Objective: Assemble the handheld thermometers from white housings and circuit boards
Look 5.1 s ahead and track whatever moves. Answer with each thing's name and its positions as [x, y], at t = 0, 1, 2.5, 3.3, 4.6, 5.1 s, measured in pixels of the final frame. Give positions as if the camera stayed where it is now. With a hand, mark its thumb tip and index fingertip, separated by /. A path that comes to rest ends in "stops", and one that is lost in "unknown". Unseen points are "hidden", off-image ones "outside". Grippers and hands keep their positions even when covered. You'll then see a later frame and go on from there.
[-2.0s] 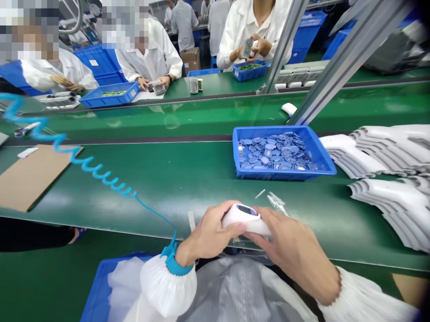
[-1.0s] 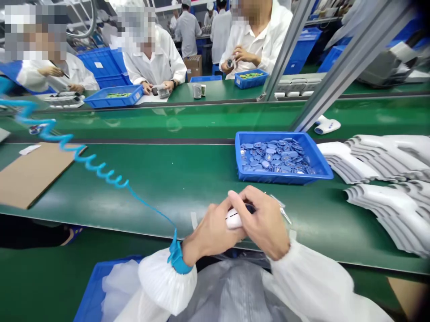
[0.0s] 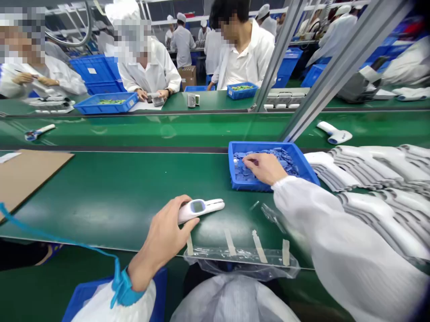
white handheld thermometer: [200, 208] [239, 221] [242, 237] [222, 223] [275, 102] [275, 102]
bunch of small blue caps: hidden hidden hidden hidden [121, 195] [164, 186]
left hand: [196, 216]/[193, 205] [235, 198]/[238, 213] [224, 200]/[215, 222] [225, 201]/[215, 201] [187, 188]/[178, 178] [175, 187]/[170, 178]
right hand: [243, 161]/[240, 164] [245, 191]/[241, 190] [226, 237]/[229, 246] [221, 233]/[218, 243] unknown

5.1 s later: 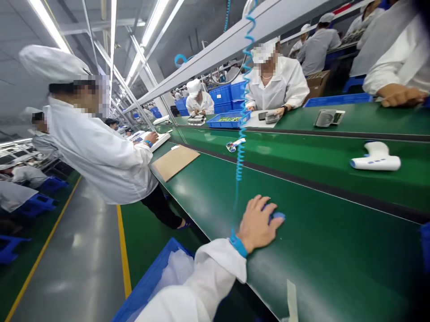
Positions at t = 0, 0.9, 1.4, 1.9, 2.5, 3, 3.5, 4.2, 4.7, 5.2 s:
thermometer body with circuit board: [235, 145] [235, 145] [235, 145] [235, 145] [235, 145] [235, 145] [340, 157] [331, 153] [248, 181] [248, 183]
bunch of small blue caps: [274, 216] outside hidden hidden hidden hidden hidden hidden hidden hidden
small blue cap: hidden hidden [307, 227] [279, 224] [277, 230] [282, 221] hidden hidden hidden hidden
small blue cap: hidden hidden [370, 247] [370, 247] [370, 247] [364, 246] [387, 254] [424, 266] hidden hidden
left hand: [284, 221]/[278, 207] outside [318, 233]/[316, 220] [274, 224]/[276, 223] [273, 228]/[276, 229] [283, 223]/[286, 225] [389, 174]/[363, 167] [324, 156]/[308, 157] [245, 190]/[241, 191] [244, 192]/[236, 192]

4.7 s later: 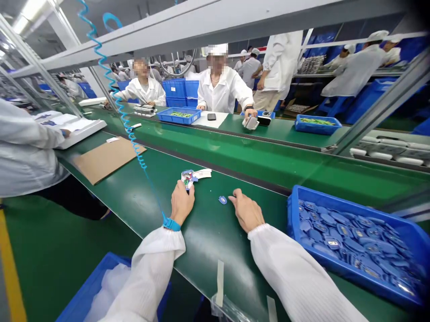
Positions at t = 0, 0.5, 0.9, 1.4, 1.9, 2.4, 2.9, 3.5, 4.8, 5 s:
thermometer body with circuit board: [193, 177] [196, 180] [287, 250] outside outside outside [324, 320] outside [289, 289] [293, 288]
white housing shell: hidden hidden hidden hidden outside outside outside outside [273, 284] [282, 284]
left hand: [191, 186]/[187, 188] [189, 188]/[182, 190] [244, 236]/[229, 229] outside [293, 286]/[279, 269] [290, 282]/[286, 288] [279, 266]/[291, 285] outside/[297, 309] [262, 282]/[263, 255] [265, 284]/[264, 272]
right hand: [231, 197]/[234, 200] [286, 198]/[287, 201] [331, 265]/[310, 244] outside [344, 290]/[339, 294] unknown

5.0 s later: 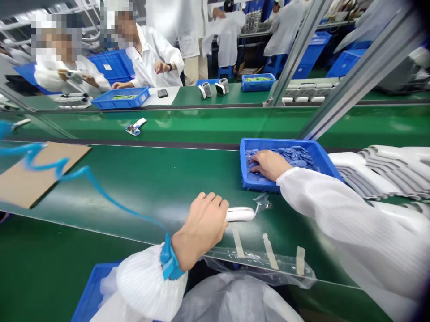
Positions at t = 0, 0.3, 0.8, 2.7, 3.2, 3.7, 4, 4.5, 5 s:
thermometer body with circuit board: [235, 214] [211, 200] [235, 203] [241, 227] [230, 109] stops
thermometer body with circuit board: [136, 127] [136, 127] [136, 127] [136, 127] [179, 121] [205, 118] [256, 181] [255, 228] [242, 221]
white housing shell: [235, 216] [211, 203] [234, 204] [242, 231] [230, 109] stops
small blue cap: hidden [256, 164] [244, 198] [273, 238] hidden hidden hidden hidden hidden
left hand: [225, 223]/[223, 215] [223, 202]/[215, 201] [231, 207]/[229, 207] [237, 221]/[234, 214] unknown
right hand: [247, 165]/[250, 165] [256, 166]/[253, 163] [242, 202]/[232, 190] [252, 235]/[240, 221] unknown

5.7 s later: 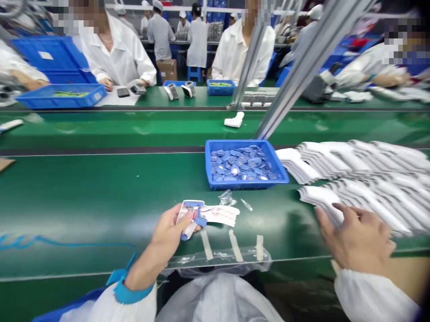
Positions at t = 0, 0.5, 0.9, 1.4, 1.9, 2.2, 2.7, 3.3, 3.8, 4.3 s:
thermometer body with circuit board: [204, 216] [211, 216] [214, 222] [211, 231] [220, 235] [199, 225] [182, 207] [193, 201] [201, 208] [195, 234]
white housing shell: [325, 199] [275, 211] [218, 225] [213, 232] [222, 236] [198, 228] [182, 207] [194, 203] [201, 210] [195, 235]
small blue cap: hidden hidden hidden hidden hidden hidden [218, 167] [212, 191] [214, 219] [216, 247]
left hand: [200, 210]/[200, 211] [206, 202]/[216, 212] [217, 222]/[216, 215] [230, 242]/[227, 231] [232, 245]/[228, 224] [203, 234]/[194, 229] [183, 215]/[182, 209] [201, 208]/[198, 207] [206, 213]/[203, 211] [187, 206]/[182, 226]

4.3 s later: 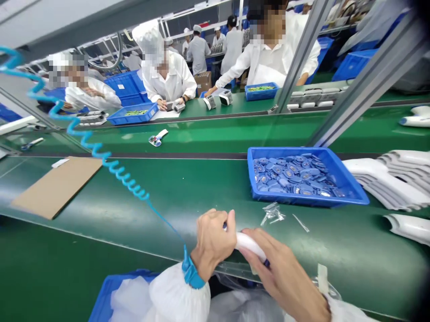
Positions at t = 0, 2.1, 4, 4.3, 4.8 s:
thermometer body with circuit board: [246, 243] [286, 140] stops
thermometer body with circuit board: [158, 138] [216, 158] [270, 232] [270, 235] [268, 253]
white housing shell: [246, 245] [286, 140] stops
white housing shell: [413, 228] hidden hidden [266, 237] [264, 251]
left hand: [232, 213]/[227, 233] [216, 174]/[212, 178] [263, 219]/[266, 226] [272, 236]/[266, 227] [281, 256]/[277, 244]
right hand: [245, 249]/[239, 240] [283, 215]/[279, 191] unknown

